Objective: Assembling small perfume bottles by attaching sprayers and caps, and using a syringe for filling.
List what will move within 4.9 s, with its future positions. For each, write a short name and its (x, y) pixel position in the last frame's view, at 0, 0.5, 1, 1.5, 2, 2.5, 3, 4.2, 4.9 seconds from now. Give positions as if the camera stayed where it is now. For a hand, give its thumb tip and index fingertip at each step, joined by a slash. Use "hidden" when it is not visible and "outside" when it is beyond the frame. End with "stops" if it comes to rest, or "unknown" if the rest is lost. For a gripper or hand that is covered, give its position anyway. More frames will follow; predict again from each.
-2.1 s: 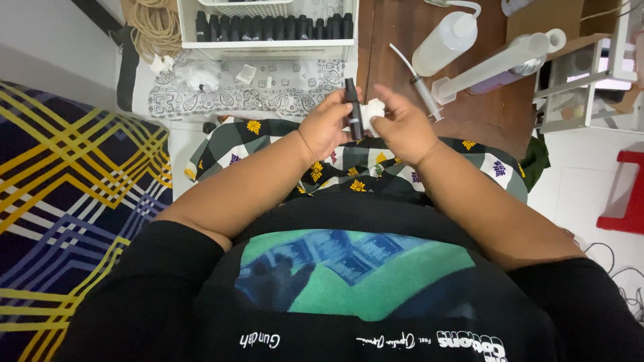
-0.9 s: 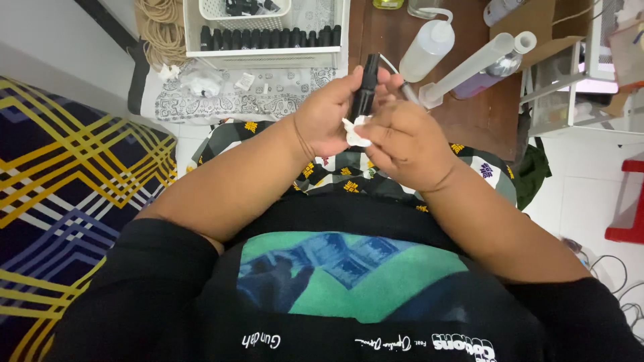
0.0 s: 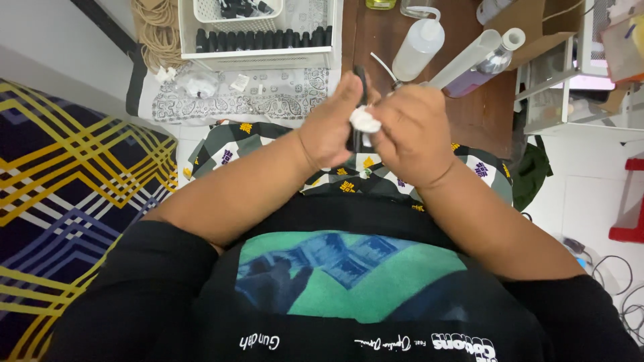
small black spray bottle: (357, 109) (365, 112) (360, 103) (355, 104) (365, 103) (354, 103) (349, 97) (350, 84) (359, 88)
small crumpled white tissue: (364, 122) (377, 107) (361, 125) (353, 136) (360, 119) (345, 139) (358, 128) (398, 114) (388, 119)
left hand: (353, 80)/(371, 92) (374, 75)/(387, 90) (357, 68)/(376, 74) (350, 72)/(369, 75) (363, 72)/(380, 68) (351, 63)/(368, 78) (345, 53)/(363, 65) (364, 81)/(356, 72) (389, 125)/(392, 109)
right hand: (368, 125)/(366, 113) (380, 107)/(381, 100) (365, 127)/(363, 116) (361, 139)/(356, 130) (366, 121)/(364, 113) (349, 141)/(347, 132) (363, 131)/(359, 125) (404, 110)/(394, 109) (391, 121)/(393, 118)

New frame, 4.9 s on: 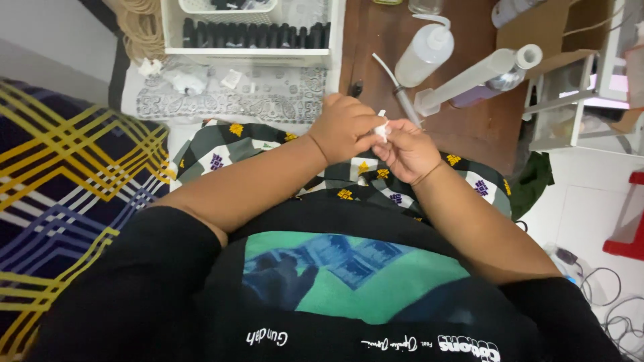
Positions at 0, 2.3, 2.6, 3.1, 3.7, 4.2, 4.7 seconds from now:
white tissue sheet: hidden hidden hidden hidden (415, 24) (318, 95) (315, 85)
left hand: (382, 137)/(386, 121) (252, 93)/(251, 84) (256, 90)/(261, 83) (256, 88)/(263, 83) (260, 90)/(281, 83) (278, 99)/(298, 83) (287, 103)/(283, 87)
right hand: (386, 130)/(388, 127) outside outside unknown

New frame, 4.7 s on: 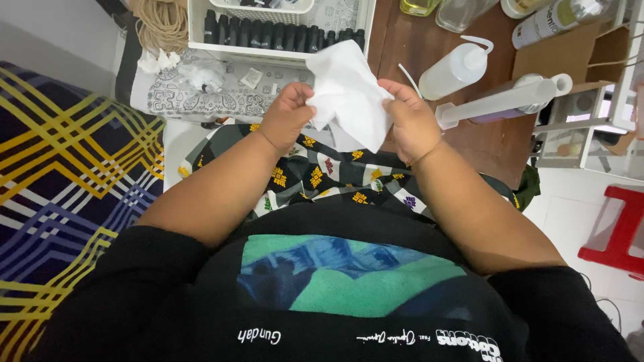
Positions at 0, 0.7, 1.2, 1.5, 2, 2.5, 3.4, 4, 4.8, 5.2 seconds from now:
white tissue sheet: (347, 97) (343, 104) (337, 104) (335, 107) (336, 129) (361, 142) (351, 124) (348, 117) (334, 134) (331, 129)
left hand: (317, 112)/(314, 96) (306, 105)/(301, 88) (288, 95)/(285, 80) (288, 100)/(287, 87) (287, 99)/(286, 86) (320, 130)/(328, 94) (314, 114)/(314, 102) (312, 113)/(313, 100) (315, 113)/(310, 104) (319, 110)/(318, 103)
right hand: (386, 103)/(383, 84) (380, 101)/(382, 86) (349, 164)/(365, 90) (348, 143)/(359, 95) (367, 130)/(362, 119) (387, 112)/(390, 94) (392, 122)/(383, 118) (390, 108)/(401, 84) (394, 119)/(386, 114) (379, 105)/(384, 93)

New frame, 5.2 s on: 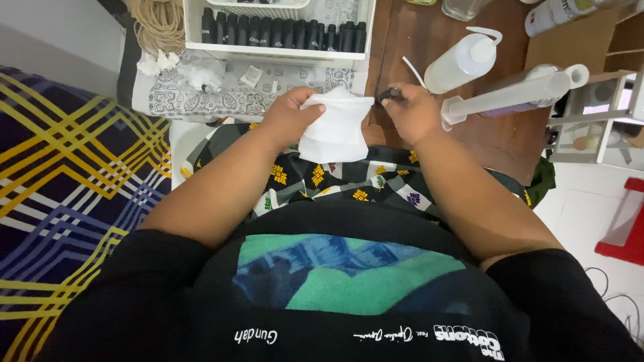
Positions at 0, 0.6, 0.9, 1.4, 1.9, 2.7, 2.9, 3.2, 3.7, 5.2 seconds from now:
small black spray bottle: (388, 97) (449, 148) (446, 149) (440, 142) (421, 119) (434, 155) (439, 156) (447, 161) (448, 159) (425, 137)
white tissue sheet: (335, 125) (402, 101) (388, 109) stops
left hand: (322, 106)/(322, 98) (386, 67)/(382, 56) (374, 88)/(369, 79) (377, 118)/(349, 70) (329, 110)/(327, 94) (316, 98)/(322, 98) (310, 101)/(315, 100) (304, 108)/(310, 108) (321, 116)/(324, 116) outside
right hand: (385, 99)/(390, 86) (439, 148)/(445, 138) (438, 152)/(441, 142) (428, 148)/(433, 132) (426, 116)/(429, 103) (454, 130)/(430, 129) (454, 134)/(437, 125) (478, 128)/(445, 138) (466, 129)/(449, 139) (422, 143)/(410, 127)

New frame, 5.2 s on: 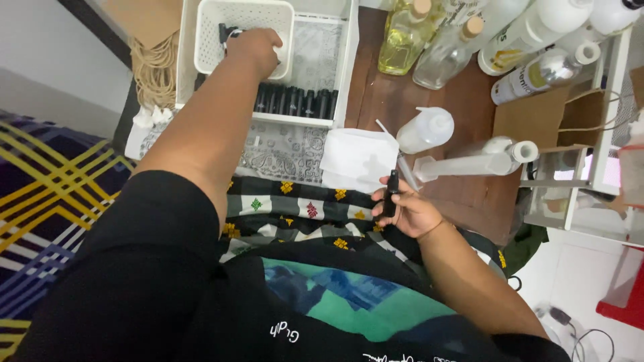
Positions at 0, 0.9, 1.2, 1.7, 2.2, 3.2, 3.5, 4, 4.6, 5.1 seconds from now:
small black spray bottle: (390, 195) (389, 195) (375, 206) (362, 228) (492, 217) (519, 176) (517, 173) (519, 168) (522, 164) (527, 163)
small clear cap: hidden (272, 57) (349, 171) (439, 190) (526, 209) (537, 171) (538, 171) (539, 161) stops
left hand: (264, 54)/(280, 45) (280, 57)/(275, 46) (344, 183)/(353, 160) (365, 268)/(379, 248) (256, 159)/(268, 161) (269, 146)/(288, 146) (272, 144)/(292, 145) stops
right hand: (392, 198)/(382, 182) (394, 198)/(382, 184) (378, 210)/(364, 195) (373, 228)/(363, 232) (499, 223)/(499, 206) (509, 173)/(523, 173) (504, 172)/(517, 167) (504, 166)/(516, 161) (502, 161)/(520, 163) (539, 170)/(540, 167)

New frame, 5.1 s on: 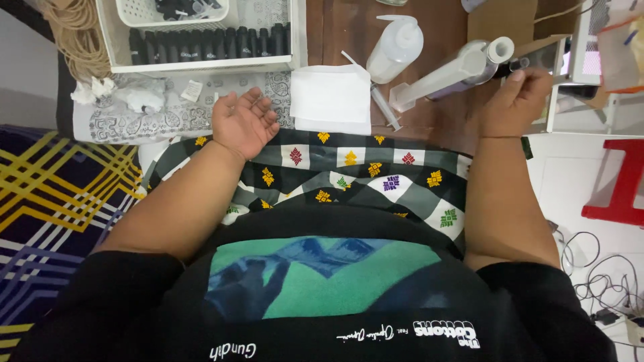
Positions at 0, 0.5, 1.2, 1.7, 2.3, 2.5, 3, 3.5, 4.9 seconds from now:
aluminium bottle with purple label: (463, 80) (462, 84) (451, 106) (454, 104) (454, 103) (453, 104) (451, 106) (452, 103) (457, 103)
white bottle stopper: (501, 49) (504, 54) (496, 88) (501, 85) (501, 85) (500, 85) (499, 87) (498, 85) hidden
right hand: (518, 75)/(520, 73) (490, 63)/(514, 39) (474, 96)/(496, 96) (488, 85)/(493, 69) (491, 83)/(488, 74) (495, 88)/(490, 69) (489, 89)/(489, 68) (500, 97)/(497, 66) (397, 137)/(412, 136)

